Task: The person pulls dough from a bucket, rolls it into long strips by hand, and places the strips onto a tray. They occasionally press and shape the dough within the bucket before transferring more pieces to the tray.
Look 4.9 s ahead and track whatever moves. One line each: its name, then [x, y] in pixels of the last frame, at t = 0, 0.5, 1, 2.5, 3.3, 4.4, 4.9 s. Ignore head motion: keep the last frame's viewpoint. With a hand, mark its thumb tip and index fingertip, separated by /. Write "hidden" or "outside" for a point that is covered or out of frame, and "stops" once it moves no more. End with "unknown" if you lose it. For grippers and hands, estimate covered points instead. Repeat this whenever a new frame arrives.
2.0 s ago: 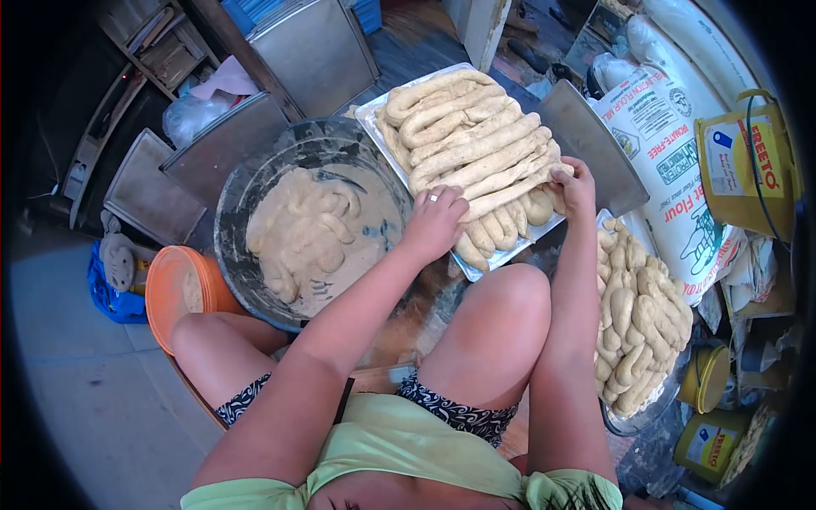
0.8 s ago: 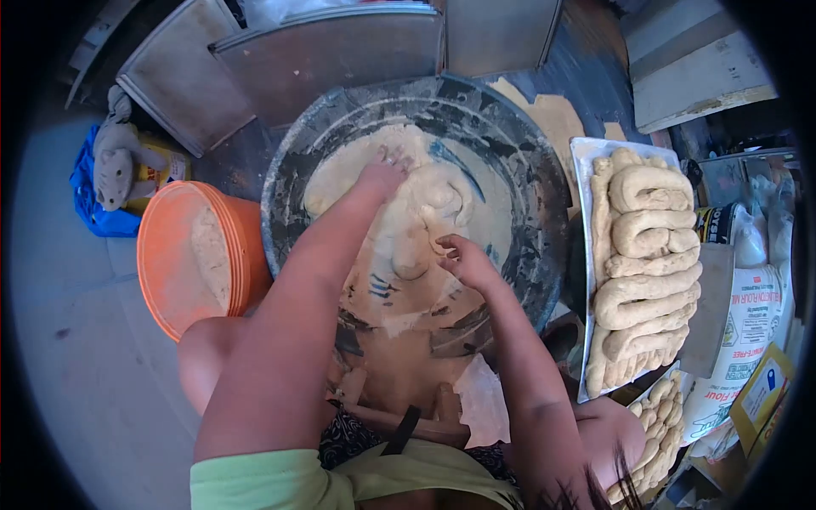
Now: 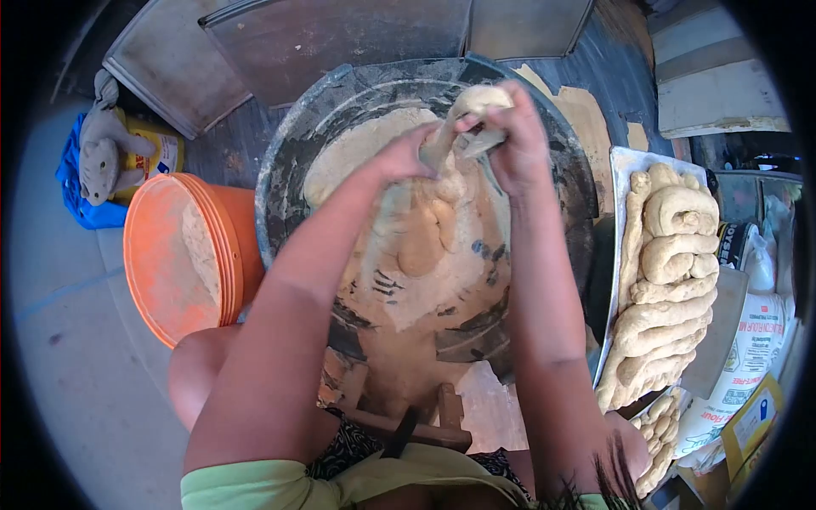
long thick dough rope: [469, 105] [421, 130] [535, 61] [444, 219] [437, 236] [439, 261] [614, 368]
left hand: [439, 162]/[438, 137] [401, 120]/[406, 90] [434, 135]/[432, 116] [387, 212]/[386, 214] [416, 261]/[418, 245] unknown
right hand: [491, 107]/[491, 90] [503, 209]/[519, 155] [560, 85]/[547, 55] [431, 272]/[438, 256] [451, 282]/[474, 250] [519, 364]/[512, 328] [704, 396]/[709, 379]

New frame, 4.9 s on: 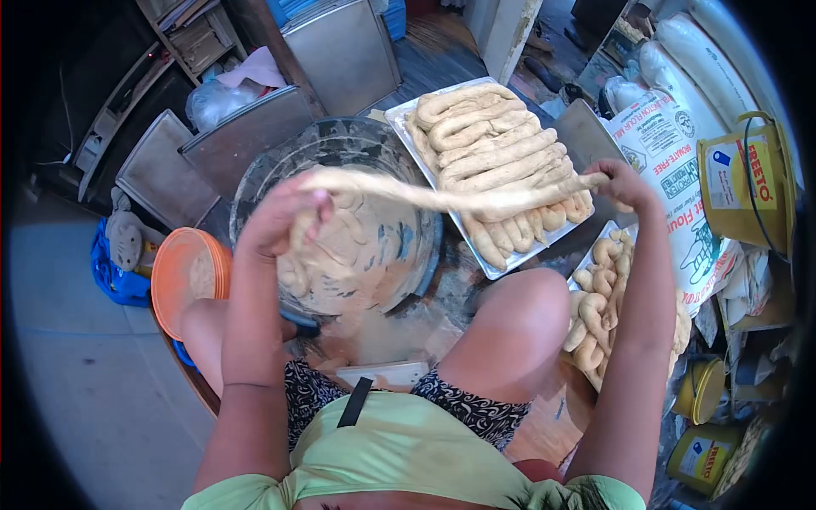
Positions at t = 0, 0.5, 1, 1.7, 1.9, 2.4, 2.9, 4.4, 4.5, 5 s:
long thick dough rope: [427, 199] [436, 209] [482, 197] [474, 169] [466, 161] [468, 161] [465, 170] [449, 145] stops
long dough rope: hidden hidden hidden hidden hidden hidden hidden [330, 214] [337, 211] [352, 155]
left hand: [324, 187]/[335, 187] [339, 211]/[344, 199] [438, 169]/[456, 149] [413, 93]/[414, 84] [409, 97]/[411, 86] [436, 105]/[426, 102] [419, 96]/[414, 90] [313, 213]/[315, 214] [311, 205]/[314, 206] [338, 194]/[326, 180]
right hand: [595, 186]/[587, 173] [575, 193]/[571, 184] [500, 177]/[491, 147] [495, 183]/[494, 169] [489, 185]/[486, 172] [504, 136]/[509, 117] [434, 143]/[444, 108] [349, 228]/[348, 208] [343, 233]/[351, 216] [341, 128]/[336, 131]

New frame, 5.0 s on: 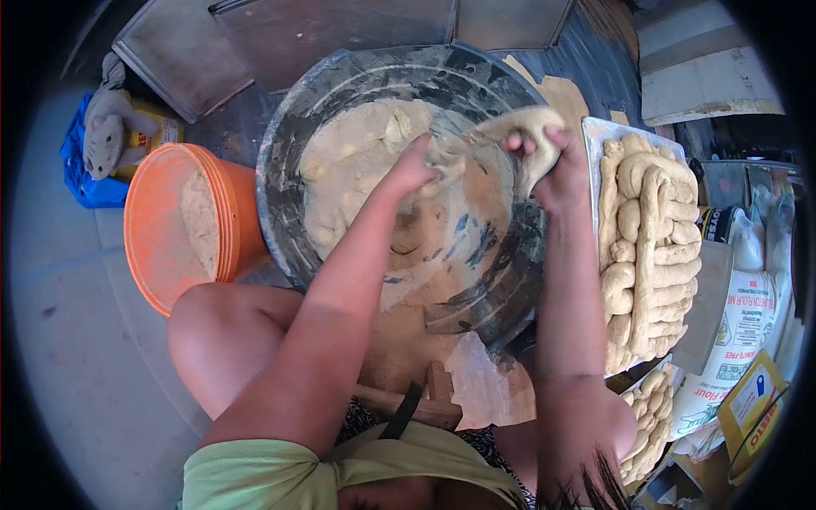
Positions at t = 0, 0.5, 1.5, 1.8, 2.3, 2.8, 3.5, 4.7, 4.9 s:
long dough rope: [497, 130] [419, 112] [340, 123] [335, 125] [294, 132] [418, 129] [378, 213] [372, 231] [409, 208]
left hand: [441, 163]/[431, 132] [437, 103]/[435, 111] [294, 66]/[305, 83] [251, 68]/[265, 83] [168, 85]/[200, 99] [310, 96]/[337, 100] [417, 246]/[411, 254] [368, 188]/[372, 192] [426, 225]/[428, 226]
right hand: [549, 125]/[529, 114] [411, 154]/[427, 131] [401, 152]/[415, 133] [449, 164]/[454, 164] [407, 134]/[411, 114] [547, 104]/[542, 89] [404, 263]/[420, 251] [410, 212]/[432, 194] [396, 159]/[397, 161]

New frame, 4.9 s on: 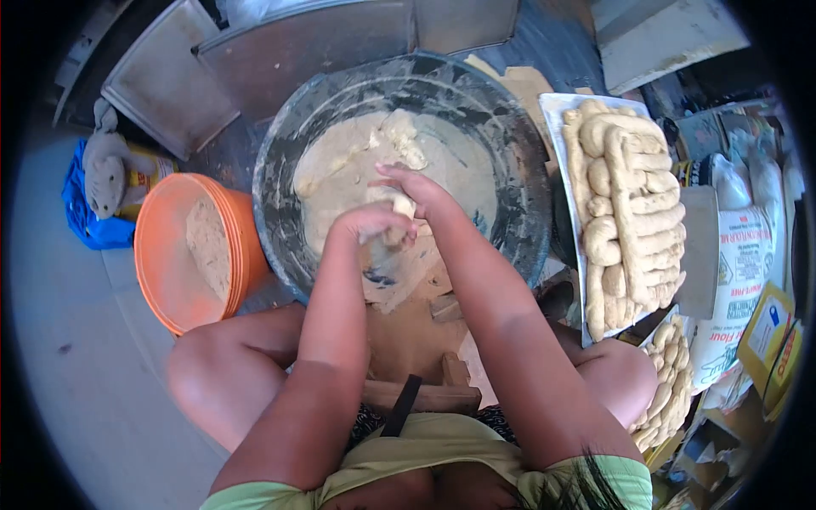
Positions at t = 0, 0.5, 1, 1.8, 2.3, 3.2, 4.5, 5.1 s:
long dough rope: [399, 208] [392, 183] [408, 203] [699, 321] [687, 313] [647, 260] hidden hidden
short dough piece: [431, 198] [431, 198] [431, 198] [431, 198] [431, 198] hidden [406, 206] hidden
left hand: [415, 215]/[416, 217] [434, 123]/[422, 120] unknown
right hand: [379, 162]/[381, 166] [408, 197]/[411, 142] [544, 217]/[539, 206] [756, 383]/[760, 378] [757, 260]/[766, 240] [660, 260]/[656, 260] [403, 221]/[411, 208] [377, 199]/[377, 184]

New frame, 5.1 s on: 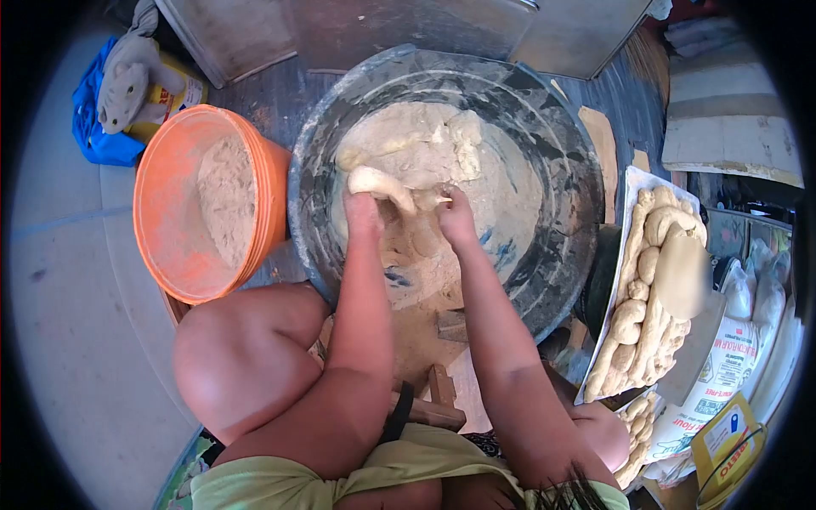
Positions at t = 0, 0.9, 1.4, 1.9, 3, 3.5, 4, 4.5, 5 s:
short dough piece: hidden hidden [467, 244] [472, 241] [489, 194] [552, 206] [651, 328] [688, 252] [687, 248]
thin dough strip: [389, 187] [426, 210] [443, 191] [438, 197] [441, 236] hidden hidden hidden [452, 239]
left hand: [365, 165]/[374, 163] [416, 238]/[424, 228] [446, 233]/[456, 222] [397, 205]/[398, 208] [396, 195]/[389, 201] [557, 222]/[557, 185] [702, 328]/[695, 304] [697, 242]/[701, 225] [415, 225]/[406, 211]
right hand: [427, 202]/[430, 184] [439, 236]/[434, 225] [508, 191]/[526, 175] [417, 224]/[414, 214] [493, 197]/[494, 181] [592, 204]/[598, 180] [686, 341]/[653, 292] [675, 275]/[679, 261] [669, 263]/[679, 244]

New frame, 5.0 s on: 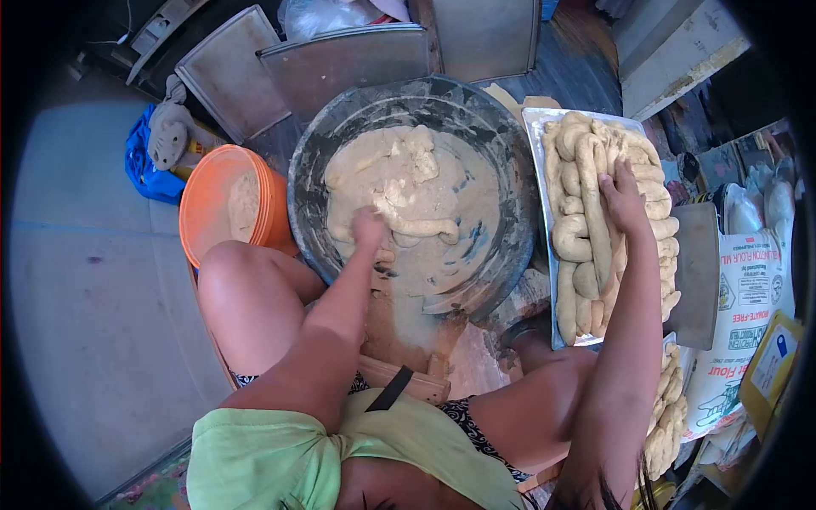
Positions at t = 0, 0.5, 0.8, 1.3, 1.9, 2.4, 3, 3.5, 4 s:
thin dough strip: [421, 227] [421, 227] [409, 230] [440, 194] [433, 203] [436, 207] [439, 194] [444, 165] [679, 170]
left hand: [382, 214]/[375, 206] [385, 217]/[388, 196] [394, 235]/[393, 223] [420, 201]/[421, 178] [418, 212]/[403, 191] [441, 215]/[425, 194] [433, 166]/[442, 167] [446, 59]/[447, 83] [649, 63]/[642, 45]
right hand: [603, 174]/[613, 157] [454, 181]/[449, 157] [415, 227]/[416, 205] [446, 200]/[439, 193] [431, 236]/[440, 213] [443, 217]/[455, 199] [448, 169]/[453, 160] [415, 215]/[407, 204] [705, 248]/[713, 212]

